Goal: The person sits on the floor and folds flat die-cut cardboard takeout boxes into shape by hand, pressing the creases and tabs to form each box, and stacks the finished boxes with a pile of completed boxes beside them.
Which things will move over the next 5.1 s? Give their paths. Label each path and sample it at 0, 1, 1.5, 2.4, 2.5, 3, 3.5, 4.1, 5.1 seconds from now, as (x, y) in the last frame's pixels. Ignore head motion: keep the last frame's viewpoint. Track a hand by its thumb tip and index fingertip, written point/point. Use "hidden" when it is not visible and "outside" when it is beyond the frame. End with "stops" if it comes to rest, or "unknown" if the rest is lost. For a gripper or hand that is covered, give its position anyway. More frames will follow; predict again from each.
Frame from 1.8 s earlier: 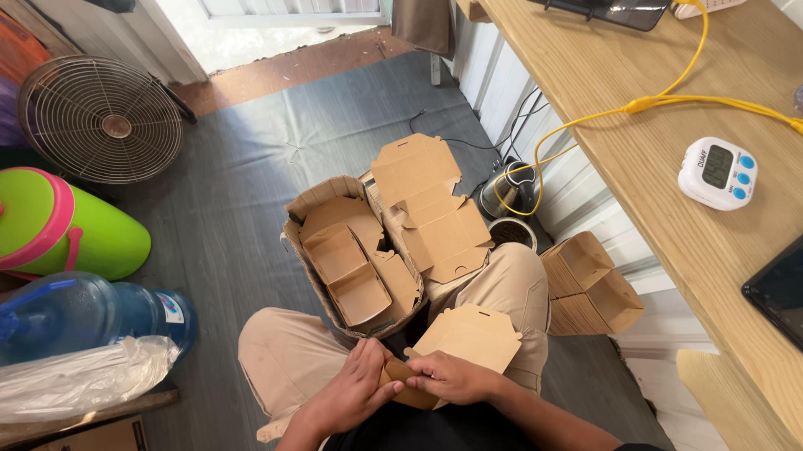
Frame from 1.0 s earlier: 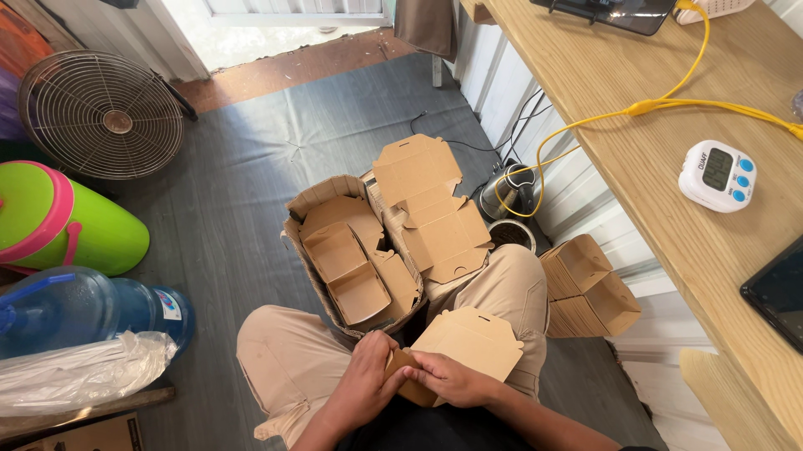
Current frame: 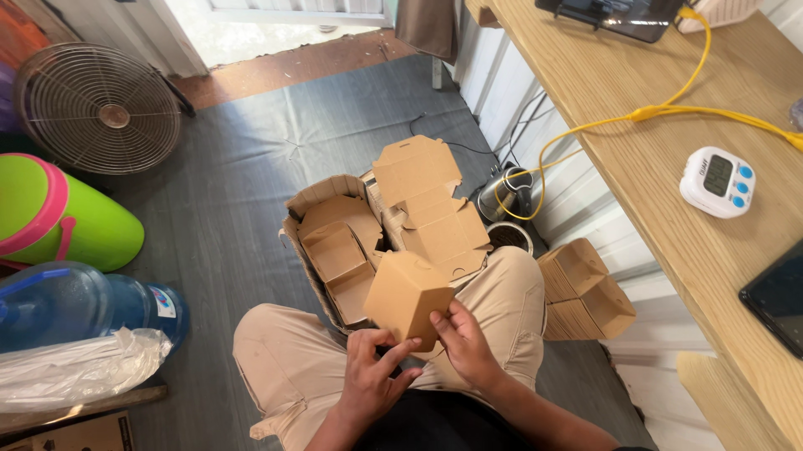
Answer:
brown cardboard clamshell box: (409, 304) (419, 304) (417, 305) (412, 302) (414, 302) (401, 315) (423, 322) (389, 318) (402, 316)
left hand: (422, 371)/(413, 342) (394, 344)/(382, 345) (394, 345)/(382, 348) (398, 350)/(382, 350) (405, 348)/(388, 342) (403, 358)/(357, 284) (415, 350)/(384, 298) (373, 332)/(388, 328) (383, 329)/(388, 329)
right hand: (435, 314)/(423, 300) (415, 348)/(405, 335) (414, 350)/(406, 334) (416, 345)/(400, 336) (420, 344)/(403, 334) (411, 357)/(395, 340) (406, 354)/(399, 344) (418, 357)/(421, 332) (422, 315)/(412, 319)

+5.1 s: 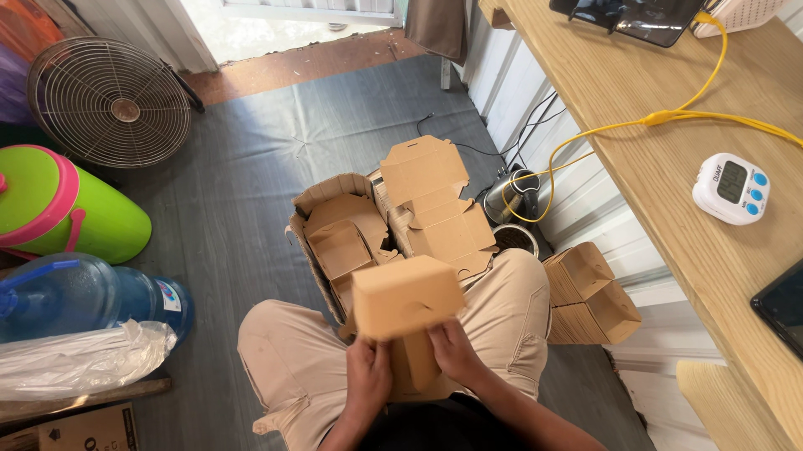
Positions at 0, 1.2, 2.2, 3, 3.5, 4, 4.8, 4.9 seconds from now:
brown cardboard clamshell box: (406, 316) (416, 291) (447, 287) (434, 280) (440, 290) (427, 308) (424, 343) (423, 341)
left hand: (386, 328)/(391, 329) (359, 342)/(369, 313) (394, 330)/(382, 334) (403, 334)/(392, 338) (394, 334)/(369, 298) (380, 379)/(384, 330) (412, 376)/(418, 351) (410, 379)/(420, 355)
right hand: (426, 315)/(416, 319) (428, 338)/(416, 332) (425, 325)/(416, 311) (425, 323)/(411, 316) (421, 329)/(407, 319) (413, 340)/(400, 322) (427, 368)/(419, 366) (428, 365)/(420, 364)

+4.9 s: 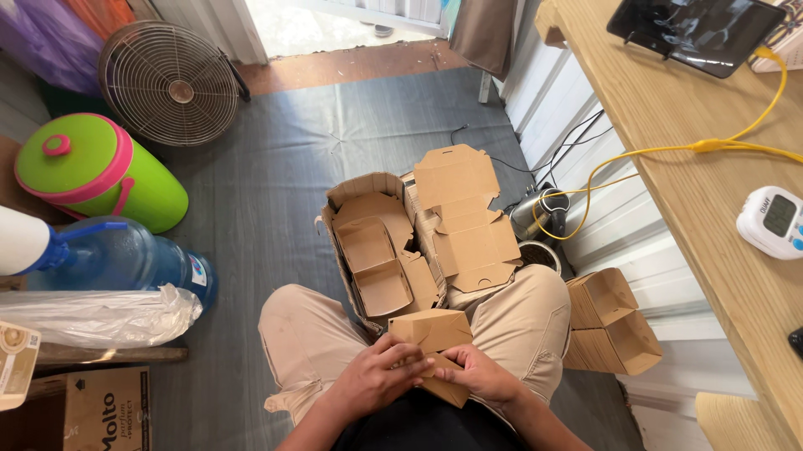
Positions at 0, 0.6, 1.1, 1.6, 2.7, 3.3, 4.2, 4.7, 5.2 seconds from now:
brown cardboard clamshell box: (435, 348) (435, 346) (441, 348) (442, 353) (440, 357) (443, 356) (440, 355) (455, 334) (429, 353)
left hand: (419, 384)/(433, 362) (415, 389)/(419, 379) (425, 382)/(427, 370) (425, 389)/(425, 372) (431, 389)/(423, 314) (439, 378)/(422, 317) (396, 358)/(423, 300) (407, 344)/(384, 286) (424, 366)/(410, 305)
right hand: (437, 373)/(428, 372) (436, 363)/(430, 372) (442, 360)/(428, 363) (439, 367)/(426, 374) (437, 371)/(430, 382) (444, 367)/(439, 379) (435, 345)/(445, 328) (432, 343)/(458, 309) (435, 369)/(430, 368)

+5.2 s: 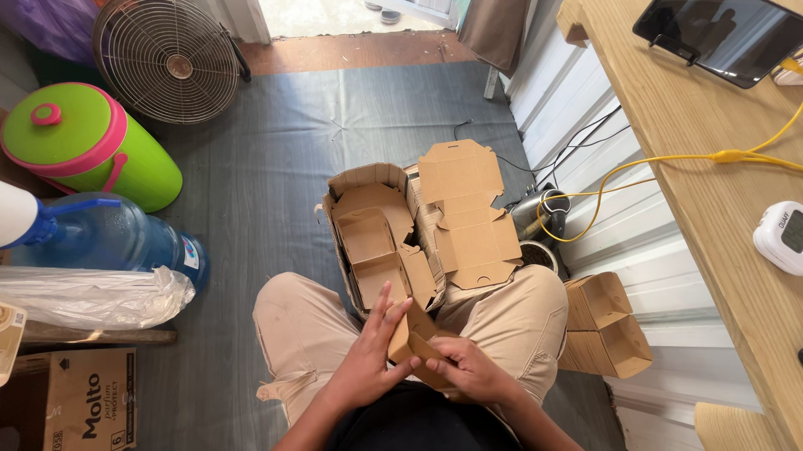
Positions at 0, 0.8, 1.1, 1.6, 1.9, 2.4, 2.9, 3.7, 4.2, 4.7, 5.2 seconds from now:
brown cardboard clamshell box: (424, 348) (423, 352) (421, 352) (421, 355) (421, 355) (433, 376) (434, 376) (435, 373) (432, 352) (442, 306) (443, 300)
left hand: (418, 361)/(407, 300) (414, 360)/(401, 320) (419, 359)/(401, 320) (409, 354)/(393, 333) (415, 350)/(398, 325) (418, 368)/(408, 344) (416, 372)/(403, 349) (424, 378)/(411, 347) (421, 340)/(409, 303) (431, 354)/(430, 341) (421, 328)/(411, 328)
right hand: (429, 365)/(424, 363) (427, 362)/(420, 364) (428, 358)/(419, 356) (426, 357)/(415, 356) (427, 358)/(418, 359) (418, 366)/(426, 378) (419, 366)/(432, 373) (421, 363)/(421, 373) (431, 346)/(418, 338) (459, 320)/(457, 302) (446, 332)/(437, 320)

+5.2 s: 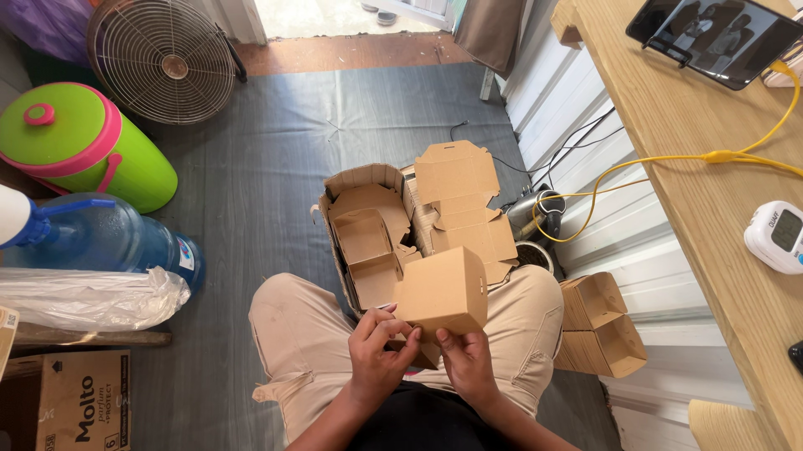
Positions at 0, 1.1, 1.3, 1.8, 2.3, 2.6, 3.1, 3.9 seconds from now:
brown cardboard clamshell box: (439, 301) (429, 317) (426, 321) (426, 323) (428, 321) (425, 324) (395, 329) (413, 309)
left hand: (418, 329)/(408, 328) (421, 350)/(386, 277) (419, 353)/(401, 278) (422, 346)/(407, 286) (425, 346)/(408, 294) (427, 355)/(410, 297) (344, 311)/(371, 285) (394, 343)/(380, 317)
right hand: (443, 332)/(433, 320) (440, 333)/(433, 317) (436, 337)/(429, 319) (439, 337)/(431, 320) (440, 339)/(431, 323) (433, 343)/(422, 329) (448, 337)/(453, 302) (440, 327)/(442, 302)

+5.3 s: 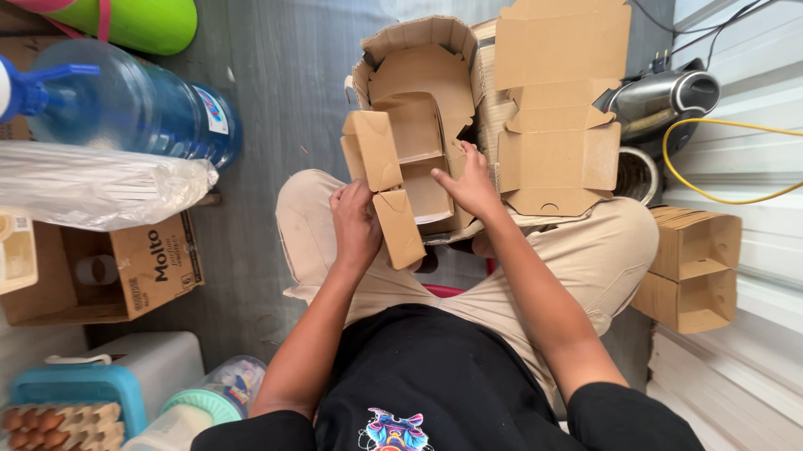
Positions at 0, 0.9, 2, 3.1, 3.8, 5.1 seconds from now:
brown cardboard clamshell box: (383, 188) (393, 197) (414, 197) (473, 209) (475, 253) (477, 312)
stack of nested cardboard boxes: (418, 160) (439, 205) (565, 217) (572, 231) (516, 292) (495, 397)
left hand: (388, 201)/(385, 187) (395, 212)/(393, 195) (439, 270)/(424, 257) (496, 322)/(486, 286) (484, 298)/(482, 281) (506, 371)/(493, 244)
right hand: (429, 168)/(460, 130) (437, 257)/(455, 182) (549, 269)/(550, 202) (547, 275)/(584, 200) (577, 293)/(527, 217) (553, 347)/(569, 212)

